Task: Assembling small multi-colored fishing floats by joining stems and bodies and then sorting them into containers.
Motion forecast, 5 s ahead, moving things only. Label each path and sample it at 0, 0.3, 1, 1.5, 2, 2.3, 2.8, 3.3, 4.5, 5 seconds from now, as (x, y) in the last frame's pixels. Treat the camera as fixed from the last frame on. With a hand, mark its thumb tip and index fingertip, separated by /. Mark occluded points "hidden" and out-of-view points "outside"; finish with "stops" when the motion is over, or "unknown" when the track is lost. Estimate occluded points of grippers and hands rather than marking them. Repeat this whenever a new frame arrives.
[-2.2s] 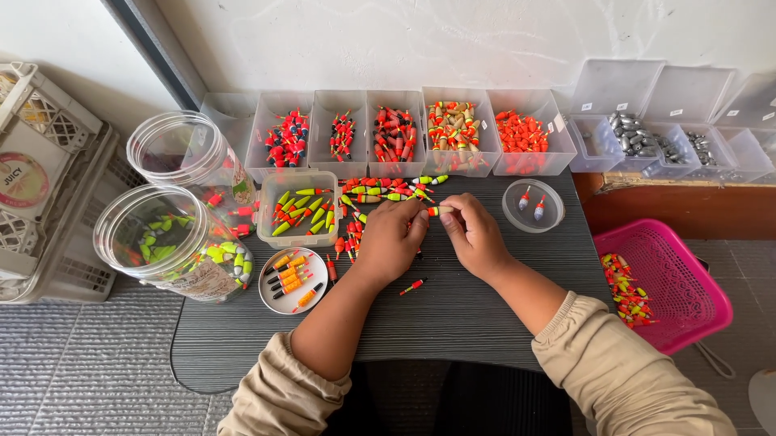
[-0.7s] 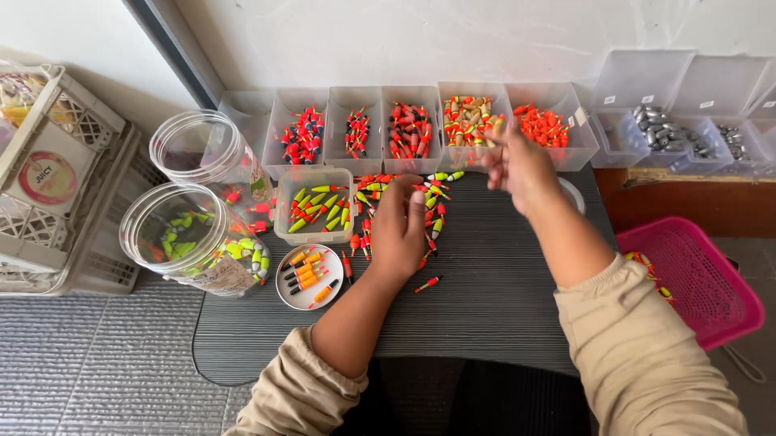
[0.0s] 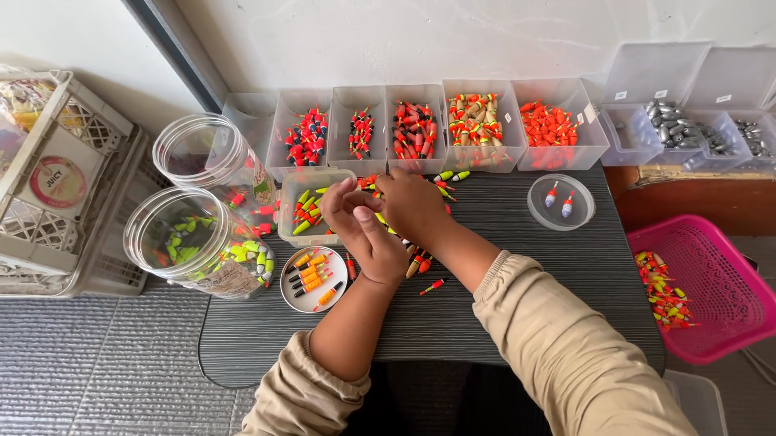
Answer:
tan float with orange and yellow tip: hidden (411, 197) (459, 216) (461, 209) (460, 211) (462, 208) (458, 209) (464, 215) hidden hidden
left hand: (356, 212)/(350, 183) (395, 190)/(398, 182) (446, 211)/(446, 218) (440, 208)/(444, 217) (443, 210)/(446, 220) (442, 210)/(445, 218) (439, 208)/(443, 217) (445, 211)/(447, 222) (352, 206)/(373, 184) (362, 194)/(386, 183)
right hand: (382, 204)/(385, 195) (410, 206)/(411, 193) (460, 217)/(459, 210) (466, 210)/(460, 205) (462, 213)/(459, 209) (460, 215)/(462, 202) (458, 216)/(462, 204) (464, 214)/(465, 206) (411, 232)/(406, 222) (410, 262)/(411, 250)

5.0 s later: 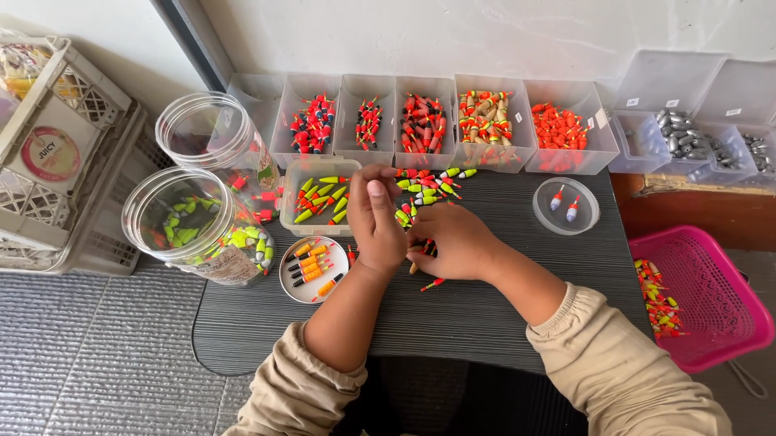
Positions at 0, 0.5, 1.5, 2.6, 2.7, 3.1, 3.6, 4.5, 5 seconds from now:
tan float with orange and yellow tip: (418, 258) (448, 189) (444, 197) (440, 196) (444, 195) (443, 194) (438, 188) hidden hidden
left hand: (371, 185)/(396, 175) (415, 183)/(420, 179) (431, 189)/(433, 207) (422, 185)/(430, 212) (419, 183)/(429, 210) (422, 184)/(431, 212) (413, 178)/(428, 203) (379, 175)/(410, 179) (384, 174)/(415, 181)
right hand: (412, 257)/(414, 245) (438, 194)/(442, 181) (447, 195)/(445, 200) (447, 194)/(444, 203) (446, 195)/(444, 195) (447, 193)/(448, 190) (452, 190)/(446, 181) (445, 192)/(442, 185) (446, 270)/(444, 259)

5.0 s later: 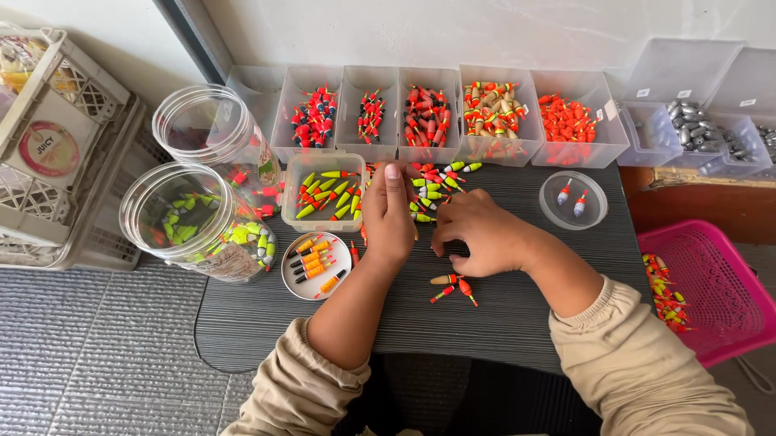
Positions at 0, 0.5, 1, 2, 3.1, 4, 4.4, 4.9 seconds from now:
tan float with orange and yellow tip: (443, 280) (452, 237) (461, 195) (464, 192) (465, 183) hidden hidden hidden
left hand: (387, 168)/(418, 176) (413, 171)/(430, 180) (441, 182)/(448, 205) (438, 182)/(447, 192) (441, 184)/(443, 201) (397, 176)/(404, 158) (426, 177)/(432, 172) (439, 186)/(442, 186)
right hand: (450, 265)/(448, 254) (437, 228)/(441, 219) (465, 185)/(449, 173) (467, 179)/(463, 171) (462, 179)/(458, 172) (418, 245)/(427, 235) (450, 186)/(454, 174) (464, 177)/(458, 184)

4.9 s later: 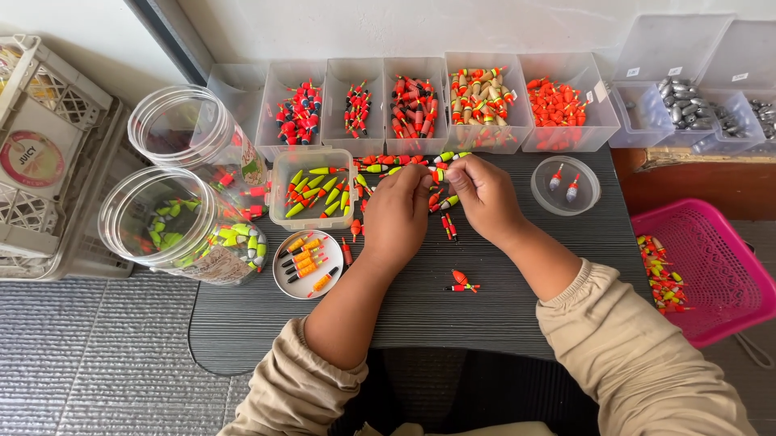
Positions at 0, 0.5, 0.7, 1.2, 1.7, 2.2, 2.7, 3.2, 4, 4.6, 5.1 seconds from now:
left hand: (426, 178)/(430, 178) (426, 179)/(432, 186) (422, 177)/(430, 188) (421, 176)/(428, 193) (423, 177)/(431, 198) (423, 176)/(430, 198) (423, 175)/(426, 189) (402, 169)/(406, 160) (426, 181)/(428, 182) (432, 180)/(430, 180) (435, 181)/(435, 177)
right hand: (451, 169)/(446, 176) (451, 170)/(448, 183) (446, 172)/(445, 162) (444, 174)/(443, 162) (453, 172)/(448, 159) (445, 177)/(442, 174) (453, 162)/(455, 162) (463, 168)/(464, 163) (445, 177)/(442, 179) stops

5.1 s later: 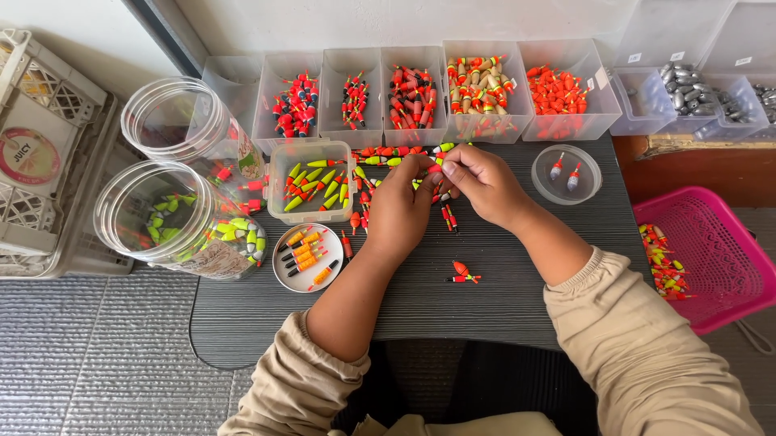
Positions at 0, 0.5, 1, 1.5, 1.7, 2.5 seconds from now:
small red float: (436, 170) (436, 170) (189, 108) hidden hidden hidden
neon yellow float: hidden hidden (414, 203) (433, 189) (438, 172) (445, 162)
left hand: (435, 171)/(434, 167) (433, 174)/(433, 168) (215, 124)/(195, 106) (404, 162)/(388, 144) (432, 163)/(422, 168) (439, 174)/(437, 174)
right hand: (447, 165)/(438, 174) (446, 166)/(439, 180) (419, 211)/(417, 198) (429, 188)/(424, 176) (440, 174)/(436, 165) (454, 157)/(454, 149)

